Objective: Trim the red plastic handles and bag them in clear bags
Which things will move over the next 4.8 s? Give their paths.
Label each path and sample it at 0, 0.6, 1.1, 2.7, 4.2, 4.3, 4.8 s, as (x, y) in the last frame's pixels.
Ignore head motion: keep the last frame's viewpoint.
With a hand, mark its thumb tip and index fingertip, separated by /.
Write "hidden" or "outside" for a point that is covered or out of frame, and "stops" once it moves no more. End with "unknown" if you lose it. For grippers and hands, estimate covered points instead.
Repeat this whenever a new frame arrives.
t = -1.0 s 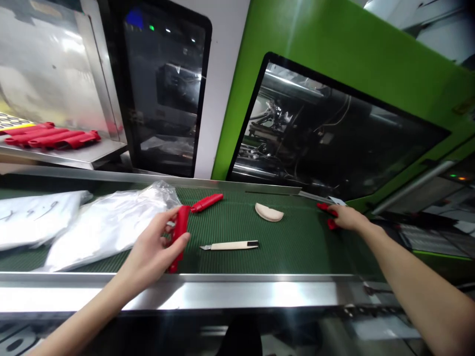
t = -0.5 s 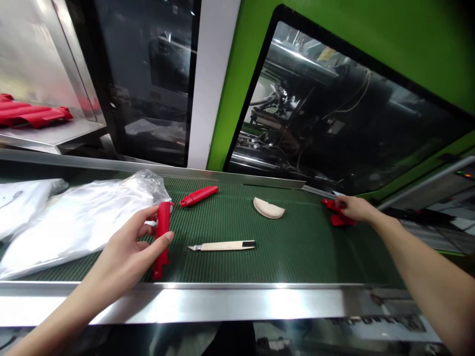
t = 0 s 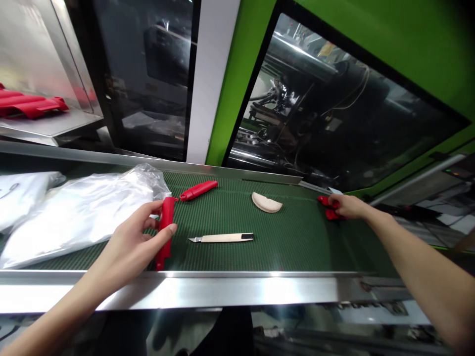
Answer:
bunch of red plastic handles: (330, 208) (330, 207) (288, 230) hidden hidden hidden hidden
right hand: (325, 208)/(330, 207) (327, 207)/(330, 208) (297, 230)/(291, 233) unknown

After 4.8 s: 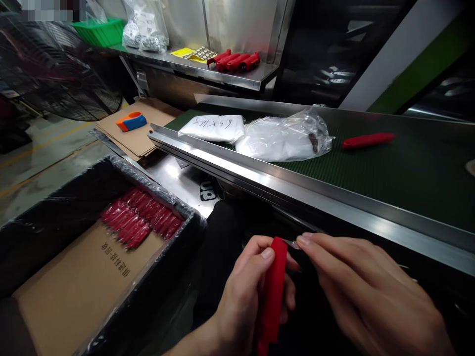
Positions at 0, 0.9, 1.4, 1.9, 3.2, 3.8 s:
red plastic handle: (272, 295) (271, 309) (259, 324) outside (315, 348) (290, 299)
cream-handled trimming knife: (296, 244) (284, 320) outside outside (351, 290) (331, 259)
left hand: (268, 246)/(286, 260) (271, 254)/(287, 265) (252, 261)/(284, 282) (282, 295)/(309, 318) (352, 325)/(357, 328) (305, 262)/(316, 263)
right hand: (323, 267)/(299, 243) outside/(291, 327) outside outside (393, 335)/(371, 302) (359, 289)/(342, 262)

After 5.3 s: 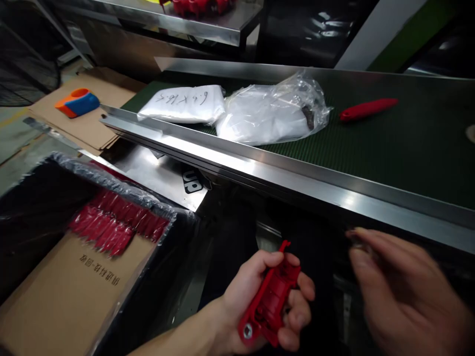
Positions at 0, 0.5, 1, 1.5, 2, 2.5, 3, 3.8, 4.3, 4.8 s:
red plastic handle: (272, 295) (286, 284) (303, 305) (330, 145) (352, 143) (343, 151) stops
red plastic handle: (368, 109) (368, 109) (368, 109) (368, 109) (364, 103) (425, 251) (309, 339) outside (307, 352) (308, 321)
cream-handled trimming knife: hidden (348, 255) (365, 279) outside (413, 86) hidden (405, 341) (353, 309) (379, 322) (412, 338)
left hand: (275, 257)/(307, 295) (299, 246)/(313, 261) (314, 266)/(311, 269) (386, 145)/(364, 137) (377, 147)/(380, 128) outside/(453, 252) (324, 309)/(336, 313) (319, 324)/(336, 327) (317, 287)/(331, 294) (358, 281)/(333, 265)

